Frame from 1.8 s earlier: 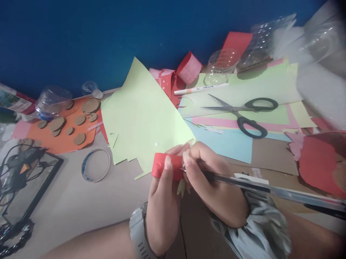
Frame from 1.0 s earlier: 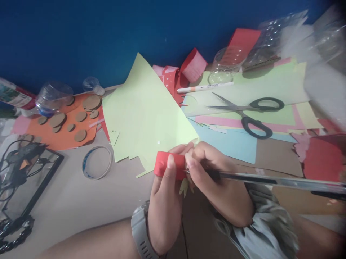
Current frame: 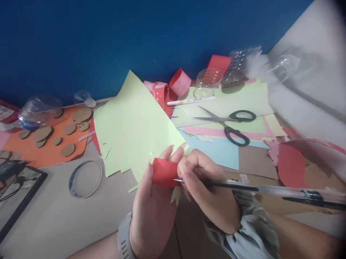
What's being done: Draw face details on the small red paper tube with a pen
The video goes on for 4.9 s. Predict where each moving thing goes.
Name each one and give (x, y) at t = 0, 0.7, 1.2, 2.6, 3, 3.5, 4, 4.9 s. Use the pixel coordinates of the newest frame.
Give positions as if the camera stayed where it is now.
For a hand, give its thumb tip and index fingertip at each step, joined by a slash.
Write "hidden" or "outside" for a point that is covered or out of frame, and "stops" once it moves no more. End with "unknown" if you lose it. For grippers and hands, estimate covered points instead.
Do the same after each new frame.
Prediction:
black and clear pen: (259, 189) (263, 213) (258, 207) (244, 217) (245, 216) (242, 214) (242, 223) (236, 220)
right hand: (175, 160)/(190, 183) (179, 166)/(188, 186) (177, 167)/(188, 188) (176, 171)/(183, 190) (176, 173)/(185, 193) (172, 174)/(183, 194) (176, 180)/(184, 200) (172, 179)/(181, 197)

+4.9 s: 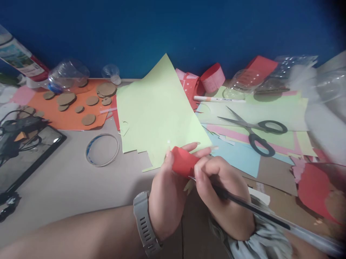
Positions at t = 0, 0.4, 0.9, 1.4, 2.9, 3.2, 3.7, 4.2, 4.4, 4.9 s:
black and clear pen: (268, 217) (266, 216) (263, 219) (308, 189) (296, 186) (296, 187) (296, 187) (299, 188) (299, 191) (301, 195)
right hand: (194, 167)/(202, 186) (192, 168)/(203, 187) (190, 170)/(205, 189) (224, 145)/(218, 169) (202, 139)/(209, 162) (200, 141)/(207, 162) (200, 142)/(209, 163) (202, 143)/(211, 165) (201, 144)/(210, 165) (201, 147)/(211, 167)

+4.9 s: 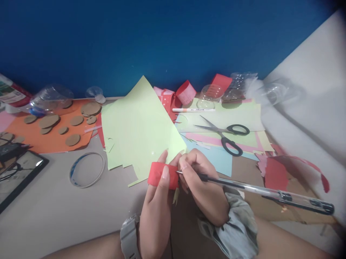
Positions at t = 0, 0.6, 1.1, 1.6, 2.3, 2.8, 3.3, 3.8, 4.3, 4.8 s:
black and clear pen: (251, 189) (252, 190) (250, 190) (249, 195) (248, 198) (247, 195) (245, 194) (244, 196) (243, 196) (244, 201)
right hand: (177, 156)/(187, 173) (177, 159)/(186, 175) (177, 158)/(186, 176) (176, 160)/(186, 177) (178, 160)/(185, 178) (177, 161)/(185, 179) (177, 161)/(186, 180) stops

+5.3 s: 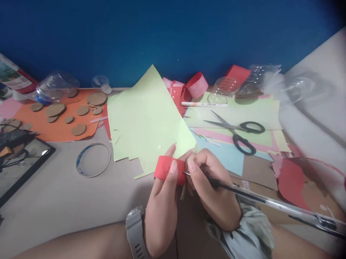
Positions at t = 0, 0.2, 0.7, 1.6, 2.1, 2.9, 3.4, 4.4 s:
black and clear pen: (264, 201) (264, 204) (264, 202) (262, 203) (262, 205) (261, 206) (259, 208) (259, 211)
right hand: (188, 157)/(194, 177) (189, 159)/(195, 179) (189, 159)/(197, 181) (186, 161)/(196, 182) (186, 163)/(197, 186) stops

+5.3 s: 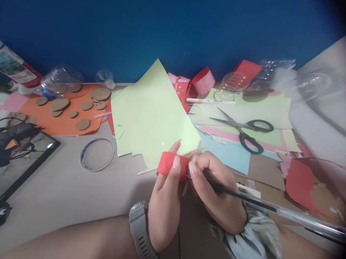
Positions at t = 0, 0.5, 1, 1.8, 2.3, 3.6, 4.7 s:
black and clear pen: (268, 207) (267, 206) (266, 208) (267, 210) (264, 212) (265, 200) (280, 178)
right hand: (190, 161)/(200, 183) (187, 162)/(197, 183) (189, 163)/(200, 185) (185, 166)/(197, 186) (185, 167)/(197, 187) (190, 164)/(202, 187) (206, 141)/(204, 164)

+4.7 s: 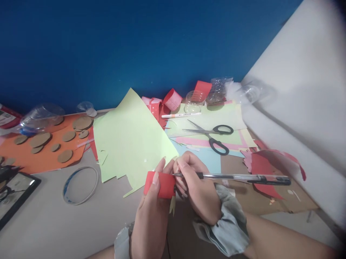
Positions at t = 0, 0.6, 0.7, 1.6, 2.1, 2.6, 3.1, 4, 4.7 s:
black and clear pen: (231, 177) (236, 186) (236, 187) (237, 182) (238, 185) (236, 183) (235, 180) (238, 187) (237, 185)
left hand: (155, 168)/(160, 158) (158, 170)/(160, 156) (159, 170)/(160, 156) (158, 172)/(162, 158) (161, 170)/(163, 157) (159, 168)/(169, 158) (158, 169)/(171, 161) (156, 169)/(166, 158) (157, 170)/(169, 160)
right hand: (175, 155)/(179, 175) (169, 157)/(178, 176) (169, 157)/(178, 176) (170, 159)/(178, 175) (167, 159)/(178, 176) (168, 160)/(178, 176) stops

